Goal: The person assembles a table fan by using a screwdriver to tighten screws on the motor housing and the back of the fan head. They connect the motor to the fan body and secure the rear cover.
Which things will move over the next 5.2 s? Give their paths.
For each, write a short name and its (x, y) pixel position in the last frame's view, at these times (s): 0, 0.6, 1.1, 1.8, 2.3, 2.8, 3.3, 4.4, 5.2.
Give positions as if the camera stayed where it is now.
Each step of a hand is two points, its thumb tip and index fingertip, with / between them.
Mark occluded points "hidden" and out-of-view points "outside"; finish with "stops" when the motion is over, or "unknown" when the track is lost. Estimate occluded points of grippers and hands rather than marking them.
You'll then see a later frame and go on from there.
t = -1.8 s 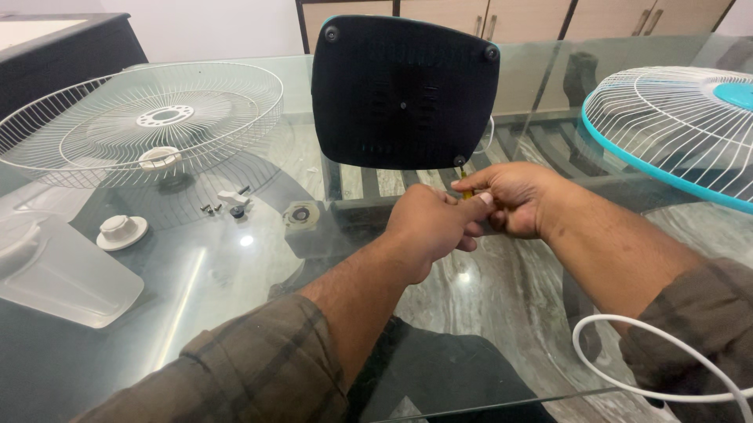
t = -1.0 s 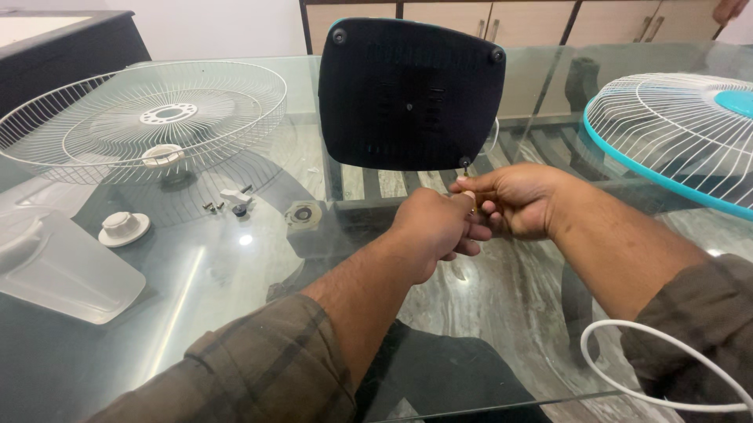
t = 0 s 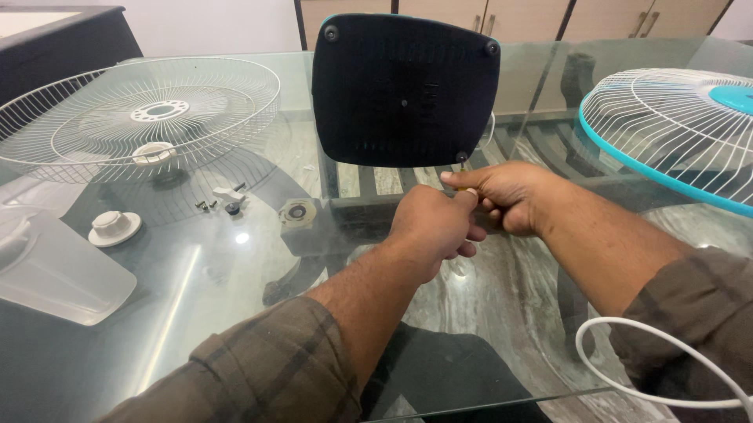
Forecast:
yellow screwdriver: (466, 190) (468, 188) (469, 187) (387, 147) (308, 111) (296, 116) (373, 160) (414, 194) (417, 197)
table fan body with black base: (405, 92) (405, 92) (405, 92) (405, 92) (410, 93) (379, 93) stops
left hand: (472, 193)/(475, 216) (470, 182)/(472, 221) (487, 194)/(472, 215) (366, 174)/(373, 193) (313, 145)/(331, 144) (300, 144)/(313, 144) (364, 176)/(360, 200) (415, 216)/(403, 207) (417, 216)/(408, 209)
right hand: (446, 172)/(464, 188) (458, 169)/(475, 179) (459, 169)/(465, 189) (488, 155)/(489, 156) (472, 160)/(490, 101) (459, 178)/(459, 127) (454, 172)/(465, 171) (418, 175)/(406, 196) (420, 177)/(410, 196)

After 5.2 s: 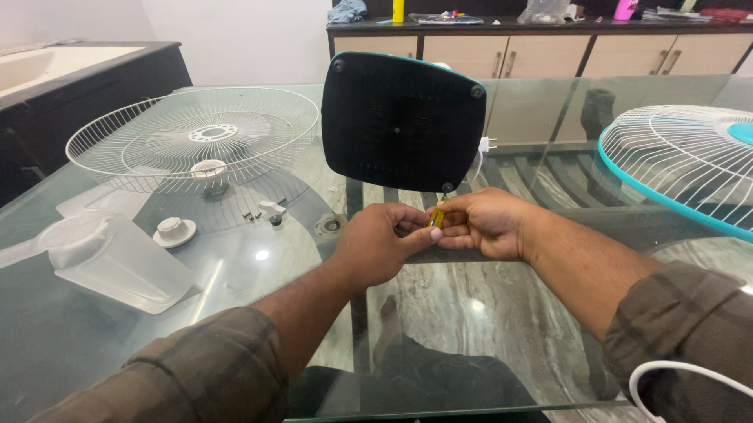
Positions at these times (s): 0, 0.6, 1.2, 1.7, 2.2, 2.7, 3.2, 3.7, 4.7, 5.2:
left hand: (438, 235)/(429, 228) (443, 234)/(424, 232) (448, 226)/(430, 231) (459, 229)/(437, 228) (460, 240)/(429, 237) (452, 235)/(428, 223) (450, 225)/(435, 210) (447, 225)/(428, 210) (447, 222)/(429, 224) (452, 226)/(425, 213)
right hand: (442, 198)/(431, 217) (442, 194)/(437, 215) (442, 192)/(433, 218) (444, 191)/(433, 216) (446, 197)/(437, 213) (435, 194)/(433, 216) (446, 192)/(435, 207) (435, 192)/(437, 213) (449, 184)/(436, 208) (451, 189)/(437, 207)

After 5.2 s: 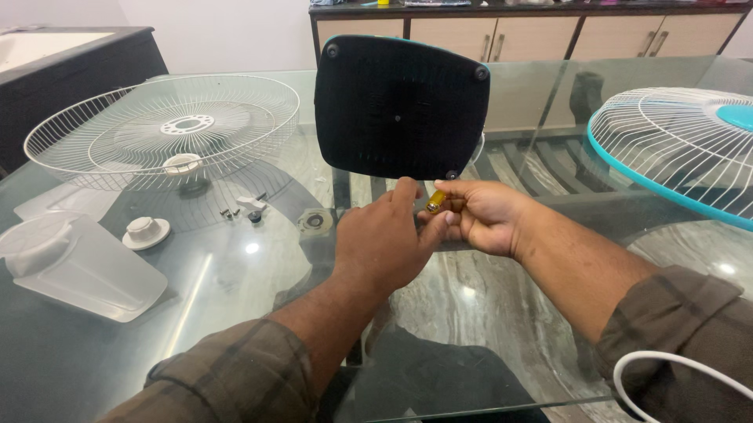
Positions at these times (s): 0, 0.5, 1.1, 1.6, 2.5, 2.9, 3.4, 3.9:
yellow screwdriver: (437, 201) (437, 196) (436, 198) (436, 194) (354, 189) stops
left hand: (442, 218)/(414, 205) (438, 212)/(415, 213) (433, 222)/(418, 199) (433, 209)/(413, 207) (342, 198)/(337, 190) (339, 205)/(341, 190) (339, 206)/(341, 194) (337, 206)/(336, 196)
right hand: (440, 179)/(426, 198) (449, 185)/(429, 195) (439, 175)/(429, 194) (441, 176)/(433, 192) (453, 179)/(458, 176) (447, 190)/(450, 176) (442, 194)/(447, 177) (444, 195)/(446, 187)

